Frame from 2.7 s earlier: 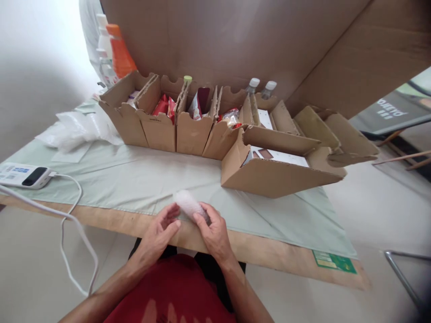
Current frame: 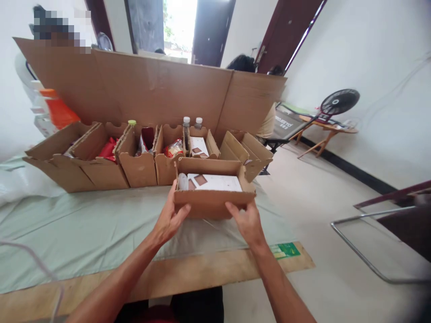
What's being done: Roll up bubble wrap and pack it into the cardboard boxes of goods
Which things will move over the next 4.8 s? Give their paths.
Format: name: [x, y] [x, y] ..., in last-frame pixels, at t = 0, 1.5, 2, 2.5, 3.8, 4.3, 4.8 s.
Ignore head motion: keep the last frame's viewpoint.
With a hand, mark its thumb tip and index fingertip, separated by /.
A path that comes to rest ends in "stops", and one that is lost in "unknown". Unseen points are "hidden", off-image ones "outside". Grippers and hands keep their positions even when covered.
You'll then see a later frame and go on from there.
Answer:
cardboard box with white carton: [213, 190] [230, 198] [234, 191] [231, 178] [221, 149] stops
cardboard box with white carton: [201, 146] [201, 146] [201, 146] [201, 146] [199, 160] [231, 222] [199, 195]
right hand: [224, 199]/[231, 187] [250, 190]/[253, 176] [252, 174]/[241, 167] [252, 182]/[239, 184] [212, 169]/[209, 171] [287, 262]/[293, 236] [217, 217]/[219, 207]

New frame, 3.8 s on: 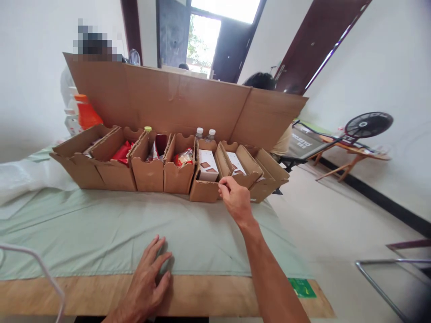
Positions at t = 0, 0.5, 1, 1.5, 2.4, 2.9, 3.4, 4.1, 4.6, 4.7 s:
cardboard box with white carton: [207, 173] [233, 247] [203, 211] [190, 195] [189, 191] stops
bubble wrap sheet: hidden hidden hidden hidden hidden [44, 164] [125, 234] [76, 233] outside outside
small bubble wrap sheet: hidden hidden hidden hidden hidden hidden [43, 199] [43, 199] [43, 199] [42, 186]
left hand: [164, 270]/[172, 257] [166, 247]/[160, 219] [168, 236]/[159, 210] [154, 234]/[152, 216] [110, 252]/[117, 232] [113, 258]/[121, 238] [101, 255]/[112, 240] [67, 248]/[82, 235] outside outside
right hand: [220, 185]/[216, 186] [299, 309]/[307, 277] [220, 238]/[223, 226] [208, 223]/[208, 220] unknown

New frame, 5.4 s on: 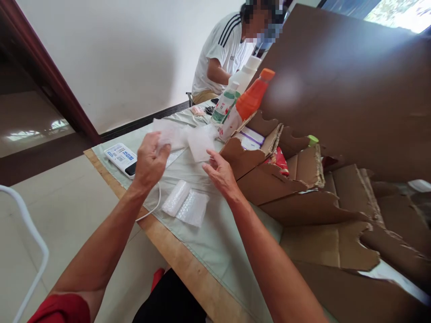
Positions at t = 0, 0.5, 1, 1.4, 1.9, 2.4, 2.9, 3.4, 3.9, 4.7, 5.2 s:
bubble wrap sheet: [168, 135] [170, 144] hidden hidden hidden hidden hidden hidden hidden hidden hidden
long bubble wrap strip: [187, 204] [188, 203] [285, 312] outside outside outside outside outside outside [259, 284] [256, 283]
left hand: [173, 145]/[171, 138] [183, 199]/[178, 175] [217, 249]/[219, 213] outside [264, 286]/[263, 273] [273, 315]/[282, 298] [258, 317]/[265, 293] [238, 280]/[230, 272] [265, 240]/[270, 225] [234, 312]/[236, 283] [230, 301]/[236, 273]
right hand: [204, 165]/[203, 150] [197, 212]/[199, 207] outside outside outside outside outside outside outside outside outside

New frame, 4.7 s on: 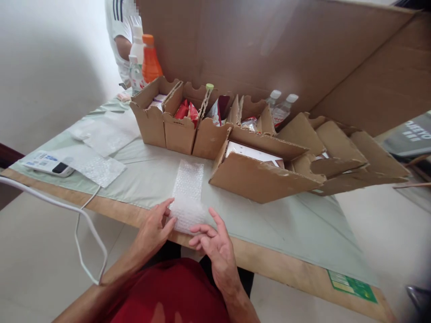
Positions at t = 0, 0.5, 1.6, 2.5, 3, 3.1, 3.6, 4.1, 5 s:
long bubble wrap strip: [188, 196] [186, 197] [187, 207] [186, 200] [204, 226] [214, 237] [344, 164] [297, 171] [280, 180]
left hand: [171, 218]/[173, 203] [170, 214]/[170, 196] [172, 223]/[180, 212] [173, 202]/[172, 193] [198, 227]/[202, 216] [203, 237]/[211, 224] [205, 224]/[209, 217] [205, 223]/[210, 219] [237, 179]/[218, 155]
right hand: [203, 236]/[205, 211] [193, 235]/[186, 223] [194, 223]/[188, 216] [192, 212]/[187, 202] [209, 239]/[211, 214] [216, 247]/[217, 217] [368, 169]/[362, 163] [297, 168]/[299, 171] [293, 196]/[296, 182]

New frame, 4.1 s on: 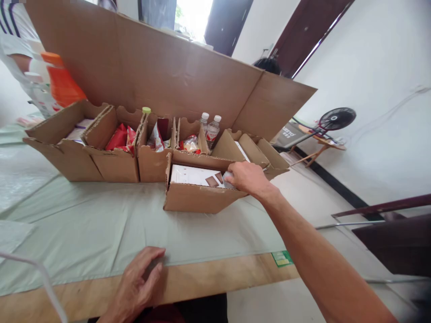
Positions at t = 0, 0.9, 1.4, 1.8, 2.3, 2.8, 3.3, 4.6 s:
cardboard box with white carton: [202, 186] [200, 186] [144, 197] [224, 206] [230, 205] [235, 202] [220, 173] [212, 146]
long bubble wrap strip: [229, 179] [216, 194] [205, 207] [205, 207] [205, 207] [205, 207] [205, 207] hidden
cardboard box with snack packets: [191, 139] [191, 139] [191, 139] [191, 139] [191, 139] [191, 139] [191, 139] [226, 215]
left hand: [159, 262]/[165, 253] [182, 202]/[162, 179] [131, 223]/[119, 208] [185, 223]/[174, 202] [201, 208]/[193, 189] [218, 223]/[211, 202] [208, 213]/[201, 196] [168, 220]/[154, 199]
right hand: [228, 177]/[231, 178] [230, 202]/[231, 187] [202, 225]/[213, 197] [251, 235]/[251, 222] [250, 242]/[251, 232] [245, 235]/[243, 222] [220, 200]/[225, 199] [285, 242]/[282, 235]

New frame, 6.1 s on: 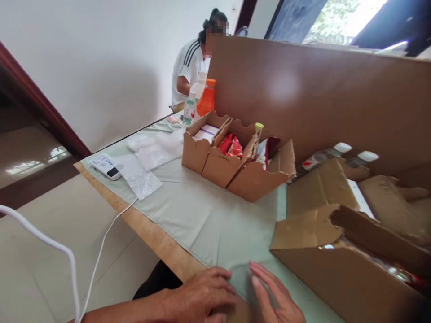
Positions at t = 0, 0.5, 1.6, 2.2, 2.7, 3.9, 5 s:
bubble wrap strip: [138, 176] [142, 172] [228, 245] [235, 251] stops
left hand: [227, 320]/[247, 314] [225, 287]/[231, 260] [219, 275]/[221, 257] [223, 286]/[242, 274] [229, 298]/[251, 292] [199, 285]/[234, 279] [232, 281]/[241, 269]

